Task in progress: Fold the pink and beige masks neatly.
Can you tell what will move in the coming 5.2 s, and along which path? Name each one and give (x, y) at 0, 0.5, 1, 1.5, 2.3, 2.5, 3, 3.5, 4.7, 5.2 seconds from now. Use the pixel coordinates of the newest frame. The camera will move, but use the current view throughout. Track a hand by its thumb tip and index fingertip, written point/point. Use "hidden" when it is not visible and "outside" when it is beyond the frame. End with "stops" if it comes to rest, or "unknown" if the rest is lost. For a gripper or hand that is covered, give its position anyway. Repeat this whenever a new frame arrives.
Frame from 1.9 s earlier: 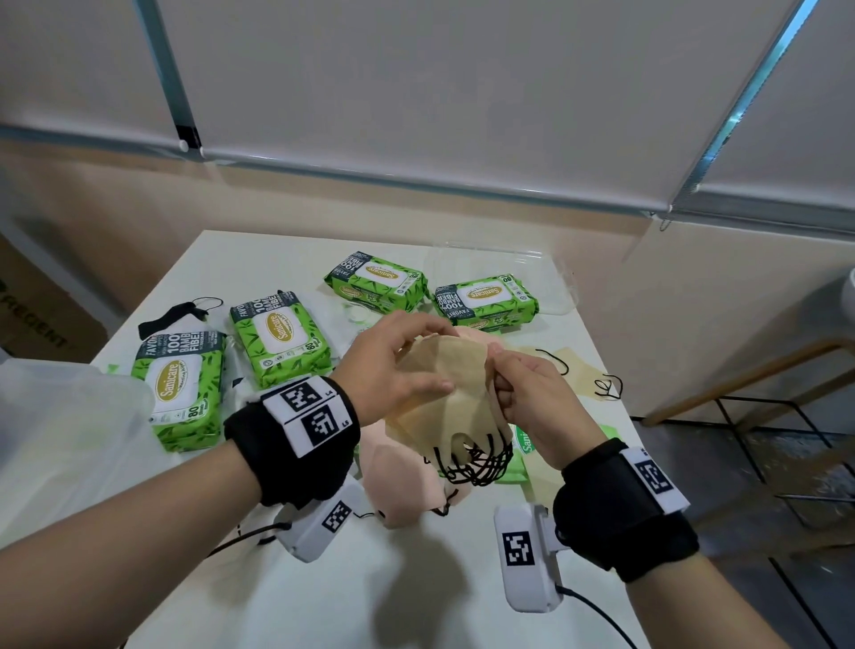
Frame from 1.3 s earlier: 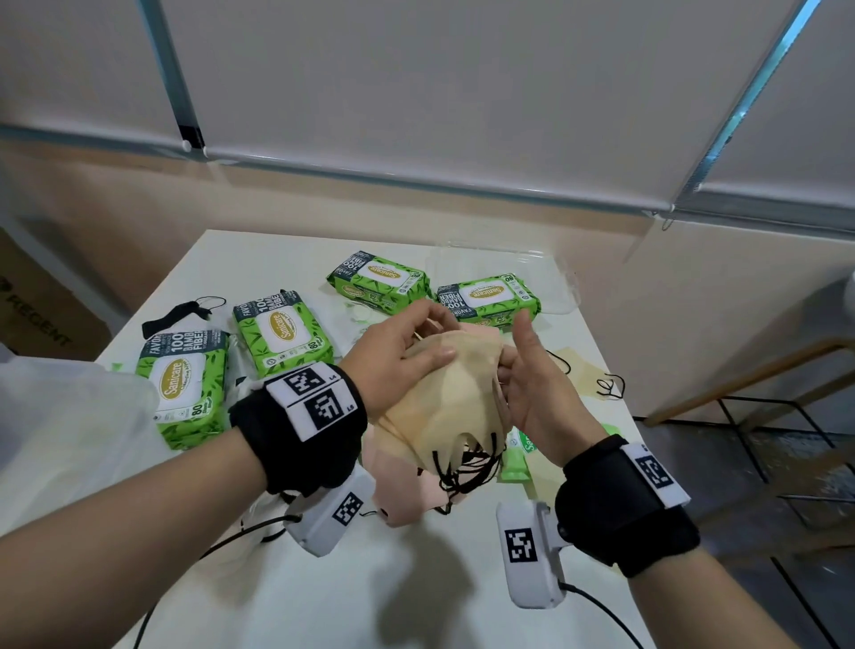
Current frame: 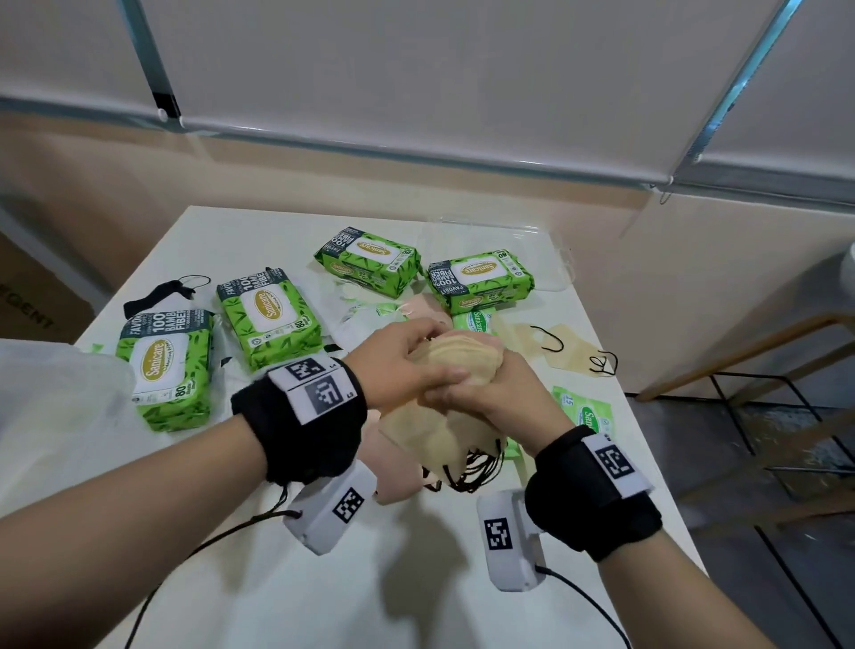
stack of beige masks: (448, 408) (428, 405) (421, 379) (415, 373) (399, 361) (398, 362) (402, 331) (401, 332) (456, 365) (438, 341)
small bunch of beige masks: (533, 454) (533, 454) (533, 454) (613, 461) (613, 504) (584, 430) (541, 304) (520, 318) (552, 287) (561, 316)
beige mask with black loops: (577, 351) (577, 351) (577, 351) (577, 351) (577, 351) (577, 351) (577, 351) (577, 351) (587, 314) (577, 330)
left hand: (477, 375)/(466, 347) (441, 380)/(433, 340) (424, 367)/(413, 344) (421, 361)/(420, 352) (414, 350)/(397, 336) (411, 344)/(398, 302) (407, 320)/(413, 313) (408, 329)/(410, 314) (462, 375)/(446, 374) (439, 335)/(423, 346)
right hand: (428, 408)/(433, 351) (422, 394)/(450, 350) (530, 451)/(573, 404) (591, 463)/(622, 461) (605, 503)/(629, 511) (565, 433)/(574, 438) (539, 316)/(542, 320) (514, 346)/(527, 330) (547, 326)/(552, 324) (532, 337)/(521, 336)

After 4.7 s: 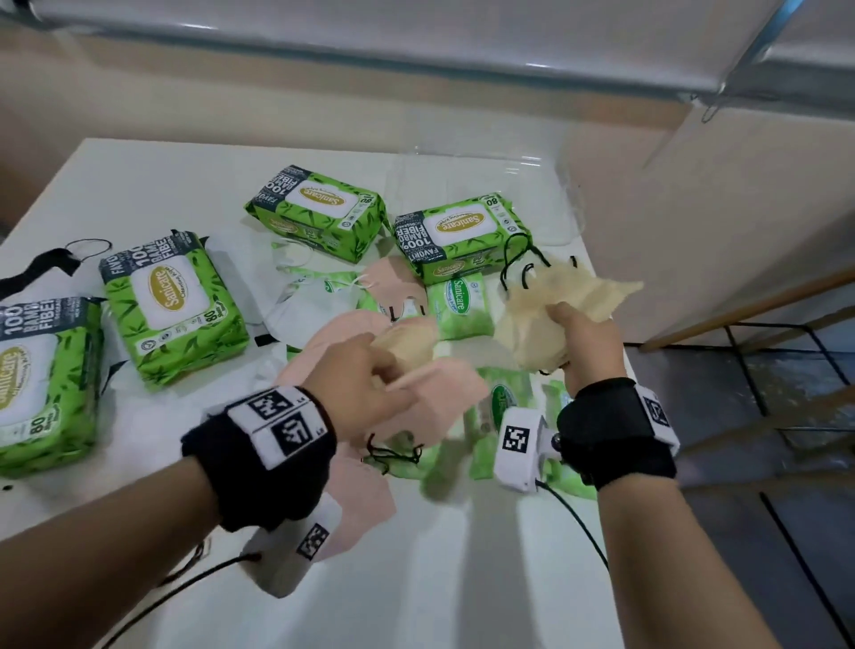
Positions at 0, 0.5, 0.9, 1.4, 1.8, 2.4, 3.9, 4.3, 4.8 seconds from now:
stack of beige masks: (417, 379) (344, 415) (360, 467) (292, 441) (371, 507) (278, 437) (267, 438) (262, 509) (259, 503)
small bunch of beige masks: (554, 310) (536, 399) (522, 474) (522, 426) (481, 441) (494, 413) (313, 513) (319, 590) (340, 610)
beige mask with black loops: (601, 294) (590, 351) (557, 393) (548, 367) (500, 370) (556, 367) hidden hidden hidden
left hand: (424, 393)/(402, 392) (343, 408)/(320, 421) (362, 446)/(316, 479) (263, 575)/(306, 386) (407, 500)/(369, 462) (289, 394)/(250, 330) (317, 407)/(280, 408) (331, 541)/(330, 464) (308, 462)/(309, 472)
right hand: (546, 309)/(553, 306) (520, 365)/(504, 359) (417, 453)/(438, 399) (441, 446)/(473, 401) (426, 418)/(419, 427) (517, 386)/(500, 370) (345, 452)/(375, 349) (336, 458)/(363, 446) (372, 420)/(384, 395)

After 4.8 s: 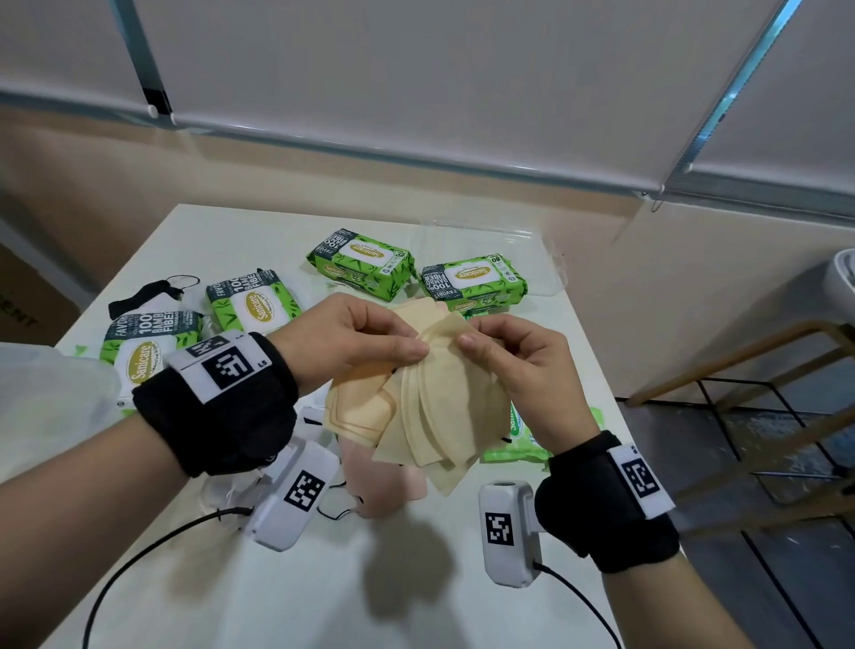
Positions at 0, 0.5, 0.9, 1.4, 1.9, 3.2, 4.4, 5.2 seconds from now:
stack of beige masks: (394, 381) (392, 373) (404, 366) (390, 352) (375, 356) (366, 355) (393, 340) (418, 334)
small bunch of beige masks: (454, 401) (482, 362) (509, 366) (463, 425) (493, 409) (493, 347) (497, 388) (458, 455)
left hand: (426, 354)/(429, 357) (424, 344)/(428, 346) (416, 325)/(420, 331) (417, 315)/(427, 318) (415, 349)/(407, 342) (397, 256)/(395, 320) (415, 339)/(402, 320) (472, 320)/(450, 324)
right hand: (454, 342)/(457, 334) (509, 308)/(498, 311) (510, 303)/(501, 307) (424, 387)/(440, 345) (464, 345)/(472, 341) (494, 319)/(489, 315) (503, 315)/(505, 282) (432, 367)/(450, 328)

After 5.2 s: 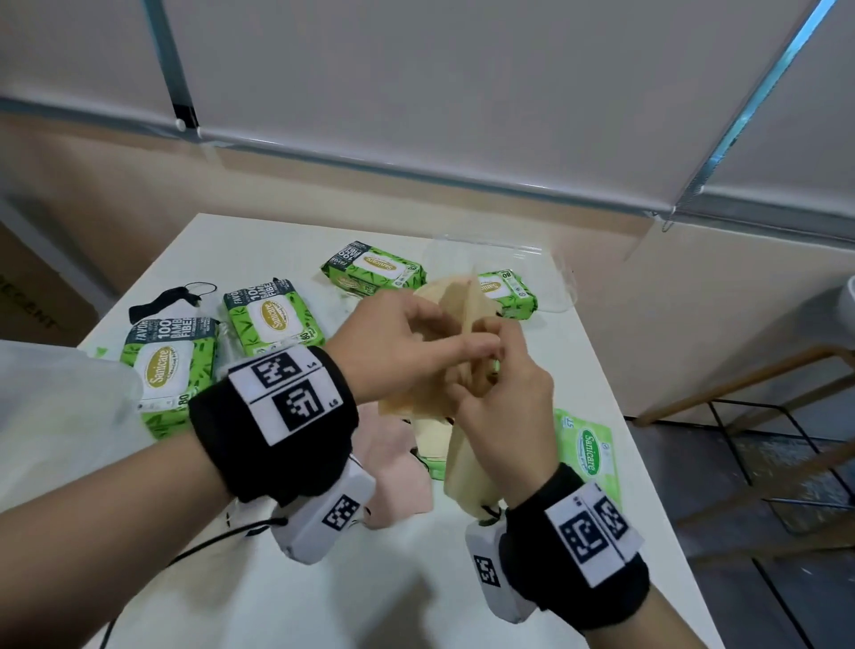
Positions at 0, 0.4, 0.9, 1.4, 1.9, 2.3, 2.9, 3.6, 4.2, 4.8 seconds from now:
stack of beige masks: (434, 348) (416, 338) (421, 357) (414, 377) (421, 368) (417, 368) (408, 366) (429, 394) (417, 394) (439, 386)
small bunch of beige masks: (470, 468) (477, 435) (501, 439) (510, 446) (490, 454) (479, 447) (475, 418) (456, 411) hidden hidden
left hand: (487, 336)/(465, 339) (426, 327)/(427, 331) (438, 341)/(399, 358) (419, 362)/(416, 378) (444, 344)/(391, 360) (447, 343)/(428, 353) (441, 329)/(454, 331) (443, 342)/(433, 359) (431, 350)/(426, 362) (453, 372)/(442, 326)
right hand: (446, 381)/(466, 343) (474, 351)/(482, 323) (476, 346)/(475, 342) (487, 349)/(475, 344) (466, 363)/(467, 363) (451, 363)/(456, 361) (478, 337)/(493, 334) (464, 359)/(461, 371) (486, 334)/(469, 339) (448, 366)/(457, 367)

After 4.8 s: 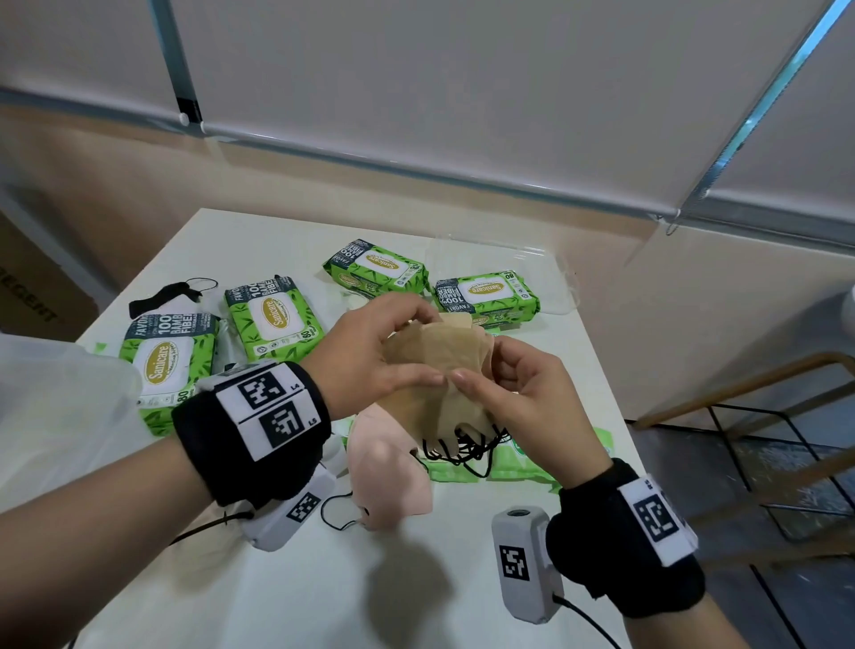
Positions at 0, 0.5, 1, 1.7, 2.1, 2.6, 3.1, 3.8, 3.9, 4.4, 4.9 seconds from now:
stack of beige masks: (441, 388) (443, 394) (443, 390) (435, 391) (438, 406) (458, 390) (461, 407) (421, 331) (416, 330) (415, 343) (454, 382)
left hand: (455, 375)/(445, 328) (439, 356)/(431, 337) (434, 348)/(423, 342) (440, 334)/(427, 330) (462, 336)/(476, 308) (412, 373)/(448, 305) (426, 470)/(443, 368) (430, 370)/(418, 335) (424, 361)/(413, 330) (416, 366)/(405, 332) (409, 452)/(440, 369)
right hand: (451, 368)/(459, 369) (480, 357)/(449, 357) (490, 351)/(459, 355) (475, 343)/(448, 356) (433, 379)/(430, 384) (454, 371)/(449, 335) (453, 339)/(447, 344) (477, 363)/(478, 373) (483, 368)/(471, 367) (465, 411)/(458, 398) (456, 350)/(455, 367)

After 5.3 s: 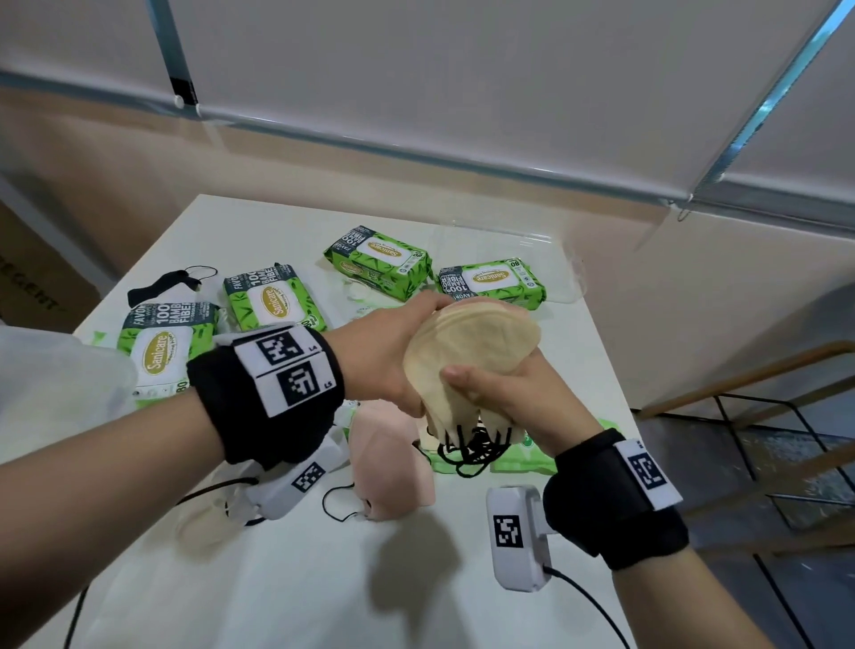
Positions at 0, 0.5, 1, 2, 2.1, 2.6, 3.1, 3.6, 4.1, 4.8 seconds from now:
stack of beige masks: (468, 364) (530, 386) (510, 398) (515, 383) (515, 382) (523, 377) (465, 402) (463, 393) (500, 370) (492, 409)
bunch of pink masks: (390, 462) (390, 462) (417, 377) (435, 323) (446, 306) (458, 299) (469, 282) (447, 267) (422, 260) (426, 338)
single pink mask: (435, 314) (435, 314) (435, 314) (435, 314) (435, 314) (444, 316) (445, 318) (426, 280) (411, 248) (458, 296)
left hand: (431, 411)/(458, 311) (403, 461)/(409, 412) (389, 441)/(399, 410) (406, 371)/(401, 359) (417, 362)/(407, 344) (431, 345)/(446, 320) (428, 326)/(422, 323) (423, 302)/(415, 288) (418, 289)/(408, 277) (469, 347)/(435, 261)
right hand: (449, 369)/(452, 326) (513, 375)/(519, 369) (494, 389)/(505, 382) (499, 376)/(506, 367) (500, 373)/(506, 364) (508, 368)/(514, 356) (455, 404)/(479, 366) (463, 405)/(470, 394) (482, 364)/(491, 338) (478, 349)/(454, 342)

